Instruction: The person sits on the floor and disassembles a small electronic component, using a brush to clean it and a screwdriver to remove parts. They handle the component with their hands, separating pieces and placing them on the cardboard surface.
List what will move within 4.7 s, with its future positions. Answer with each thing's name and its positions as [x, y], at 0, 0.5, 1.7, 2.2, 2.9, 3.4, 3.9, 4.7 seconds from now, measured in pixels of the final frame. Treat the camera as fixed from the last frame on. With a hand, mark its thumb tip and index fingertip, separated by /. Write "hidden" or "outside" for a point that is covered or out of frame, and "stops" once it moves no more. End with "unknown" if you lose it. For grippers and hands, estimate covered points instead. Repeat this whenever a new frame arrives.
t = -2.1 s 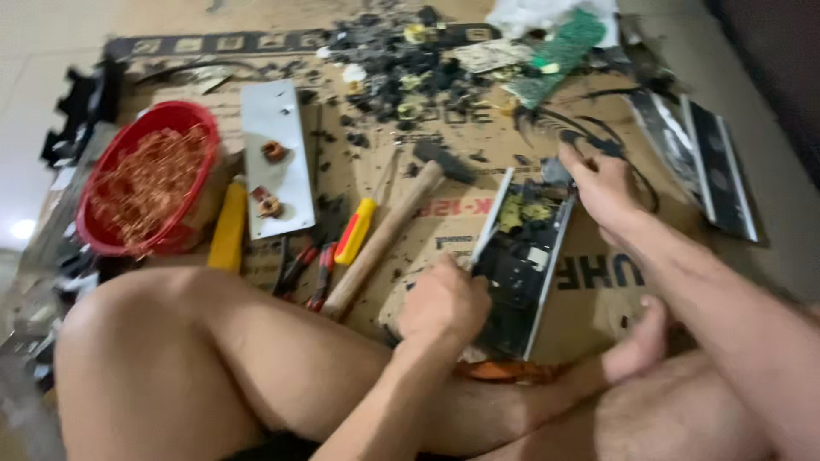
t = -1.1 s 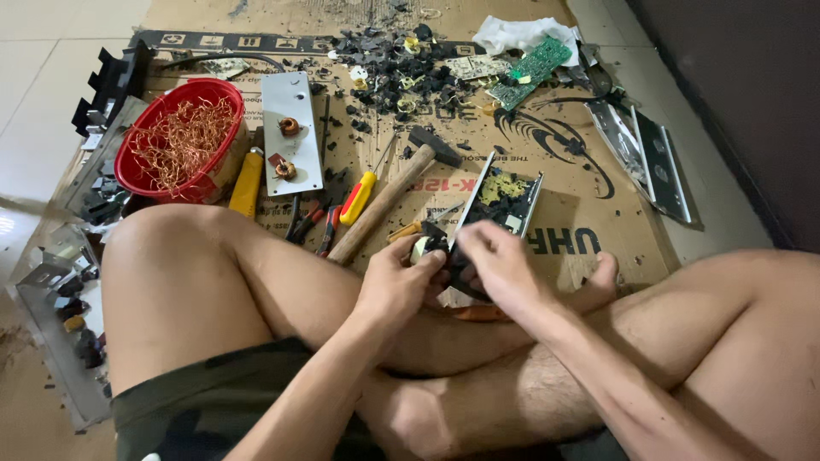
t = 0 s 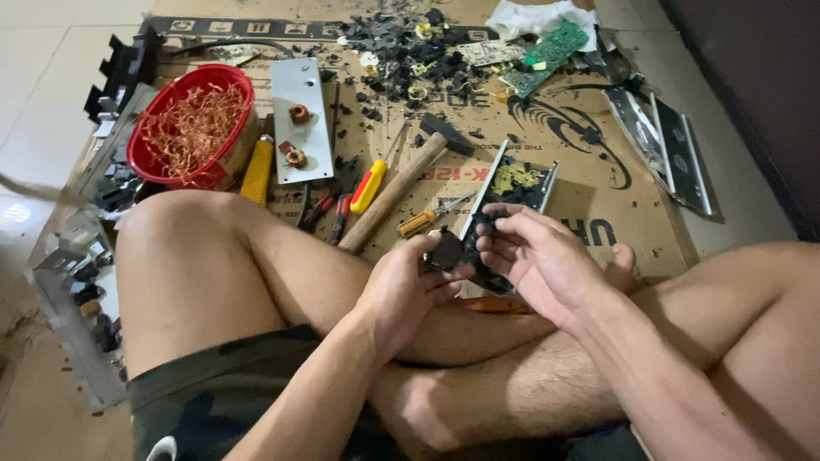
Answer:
small black transformer with yellow tape: [443, 251] [433, 264] [425, 300] [432, 305] [442, 278] [433, 243] [469, 233] [461, 243]
black plastic fragment: [484, 227] [456, 190] [452, 239] [457, 252] [468, 247] hidden hidden hidden
left hand: [440, 232]/[449, 239] [426, 230]/[453, 243] [444, 242]/[457, 251] [452, 246]/[462, 266] [442, 234]/[447, 253] [419, 221]/[436, 233] [455, 222]/[467, 241] [446, 243]/[454, 261]
right hand: [496, 223]/[486, 208] [472, 184]/[463, 181] [464, 233]/[458, 236] [461, 241]/[456, 251] [475, 232]/[470, 236] [454, 233]/[454, 230] [503, 221]/[494, 233] [467, 240]/[457, 226]

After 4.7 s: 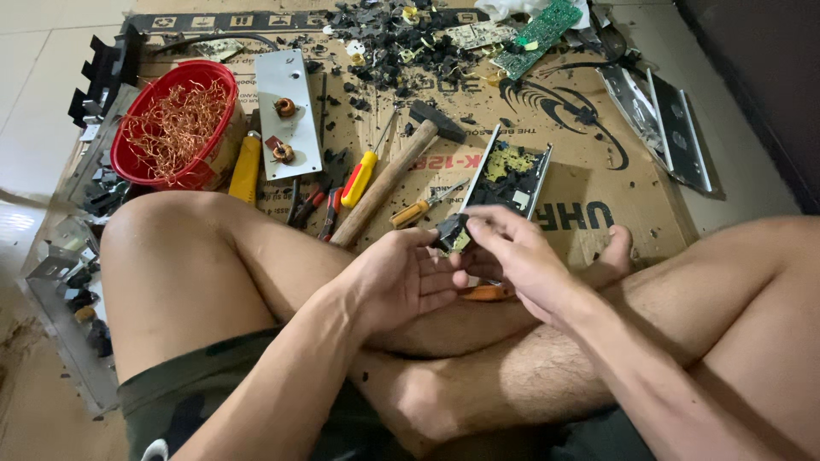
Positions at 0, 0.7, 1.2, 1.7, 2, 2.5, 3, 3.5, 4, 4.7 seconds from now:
small black transformer with yellow tape: [452, 233] [444, 227] [418, 221] [445, 227] [443, 243] [444, 253] [439, 246] [466, 250] [516, 242] [507, 237]
left hand: [438, 233]/[446, 251] [430, 223]/[432, 245] [406, 225]/[416, 246] [426, 230]/[466, 256] [428, 232]/[449, 232] [442, 232]/[455, 231] [432, 223]/[454, 239] [451, 225]/[486, 263] [428, 266]/[419, 254] [453, 255]/[447, 267]
right hand: [456, 229]/[447, 215] [467, 211]/[464, 220] [428, 193]/[428, 197] [453, 206]/[454, 235] [452, 234]/[450, 222] [452, 225]/[451, 229] [469, 224]/[456, 222] [475, 231]/[465, 230] [518, 231]/[507, 218] [498, 231]/[499, 213]

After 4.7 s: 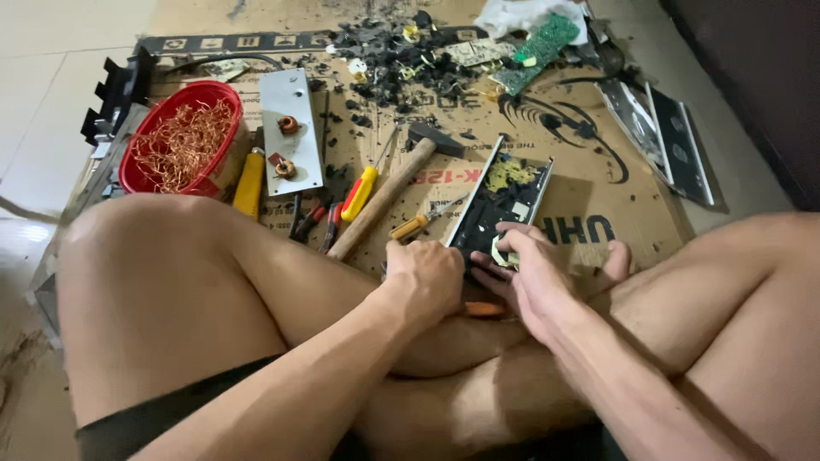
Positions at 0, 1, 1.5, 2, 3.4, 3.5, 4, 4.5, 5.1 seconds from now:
small black transformer with yellow tape: [506, 251] [457, 243] [504, 233] [513, 228] [421, 265] [424, 265] [455, 234] [450, 247] [422, 247]
orange-handled paintbrush: [475, 309] [471, 310] [470, 310] [408, 205] [350, 199] [349, 199] [356, 193] [384, 205] [414, 225]
open metal casing with black cable: [498, 211] [484, 195] [499, 200] stops
left hand: [453, 268]/[448, 281] [427, 266]/[418, 262] [452, 276]/[459, 271] [422, 204]/[415, 200] [328, 178]/[325, 196] [322, 178]/[325, 197] [349, 177]/[352, 192] [410, 218]/[368, 191] [416, 255]/[406, 236]
right hand: [497, 245]/[498, 227] [448, 244]/[440, 216] [504, 236]/[508, 224] [532, 212]/[518, 209] [421, 294]/[416, 257] [419, 289]/[419, 253] [455, 253]/[459, 215] [458, 239]/[457, 235] [437, 240]/[433, 222]

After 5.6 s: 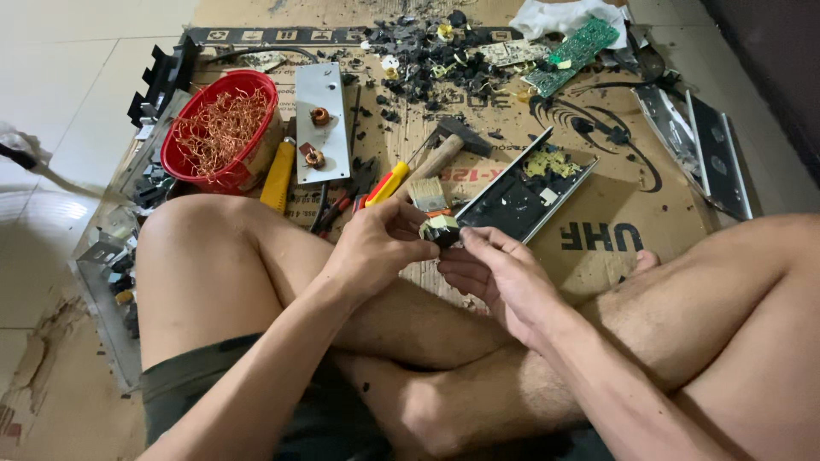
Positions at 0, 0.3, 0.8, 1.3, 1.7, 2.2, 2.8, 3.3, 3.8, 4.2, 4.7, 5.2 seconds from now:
small black transformer with yellow tape: [441, 232] [446, 239] [443, 242] [437, 247] [442, 260] [439, 261] [449, 251] [445, 237] [446, 247] [444, 261] [447, 237] [445, 232]
left hand: [445, 257]/[428, 226] [439, 250]/[437, 227] [458, 262]/[448, 224] [443, 264]/[445, 237] [445, 279]/[449, 251] [439, 277]/[441, 257] [448, 268]/[452, 237] [447, 253]/[443, 228] [449, 264]/[449, 235] [459, 278]/[462, 251] [469, 240]/[460, 220] [466, 236]/[449, 215]
right hand: [465, 231]/[457, 235] [465, 243]/[462, 234] [466, 246]/[455, 242] [446, 252]/[453, 232] [463, 242]/[465, 244] [457, 253]/[456, 256] [478, 245]/[472, 252] [503, 204]/[474, 225] [462, 235]/[451, 245] [460, 249]/[459, 256] [483, 237]/[477, 245] [525, 210]/[463, 243]

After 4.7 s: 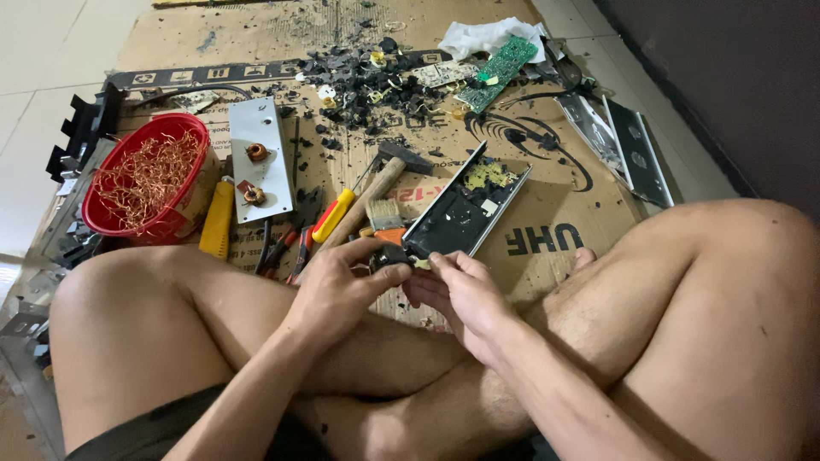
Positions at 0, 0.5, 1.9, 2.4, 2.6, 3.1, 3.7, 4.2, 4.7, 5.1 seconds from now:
small black transformer with yellow tape: [392, 260] [388, 256] [395, 280] [373, 263] [377, 271] [396, 281] [397, 257] [383, 252] [395, 271] [396, 274]
pale yellow tape strip: [422, 264] [411, 258] [419, 260] [426, 255] [433, 264] [436, 257] [456, 256] [446, 253] [436, 251] [422, 250]
left hand: [411, 262]/[402, 242] [407, 258]/[392, 237] [413, 294]/[406, 273] [404, 268]/[391, 247] [409, 275]/[395, 252] [406, 301]/[405, 272] [412, 269]/[400, 243] [401, 248]/[390, 245] [415, 287]/[406, 260] [412, 290]/[402, 264]
right hand: [429, 255]/[424, 263] [462, 225]/[410, 263] [418, 266]/[408, 279] [451, 230]/[413, 261] [429, 233]/[410, 268] [406, 268]/[415, 292] [426, 256]/[413, 263] [443, 245]/[413, 252] [408, 252]/[406, 261] [406, 256]/[403, 268]

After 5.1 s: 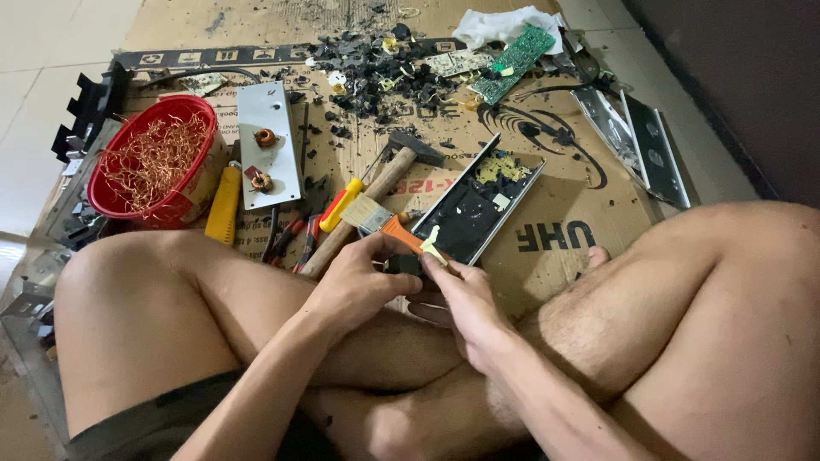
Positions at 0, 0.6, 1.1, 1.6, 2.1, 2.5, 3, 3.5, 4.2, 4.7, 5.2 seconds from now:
small black transformer with yellow tape: [404, 266] [406, 266] [364, 241] [347, 246] [350, 244] [353, 243] [412, 266] [412, 286] [410, 270] [408, 285] [407, 284]
pale yellow tape strip: [432, 243] [442, 249] [453, 243] [442, 235] [403, 209] [427, 187] [459, 159] stops
left hand: [420, 283]/[410, 257] [434, 280]/[424, 255] [363, 209]/[372, 223] [347, 210]/[353, 224] [345, 209]/[357, 211] [352, 206]/[353, 214] [431, 280]/[435, 260] [419, 304]/[429, 282] [420, 268]/[417, 254] [422, 271]/[428, 257] [420, 267]/[425, 254]
right hand: [415, 248]/[411, 261] [425, 257]/[417, 267] [435, 270]/[435, 243] [451, 235]/[400, 270] [353, 208]/[376, 212] [391, 148]/[402, 146] [426, 254]/[422, 273] [439, 271]/[427, 291] [443, 264]/[434, 252] [421, 256]/[421, 276] [427, 270]/[418, 283]

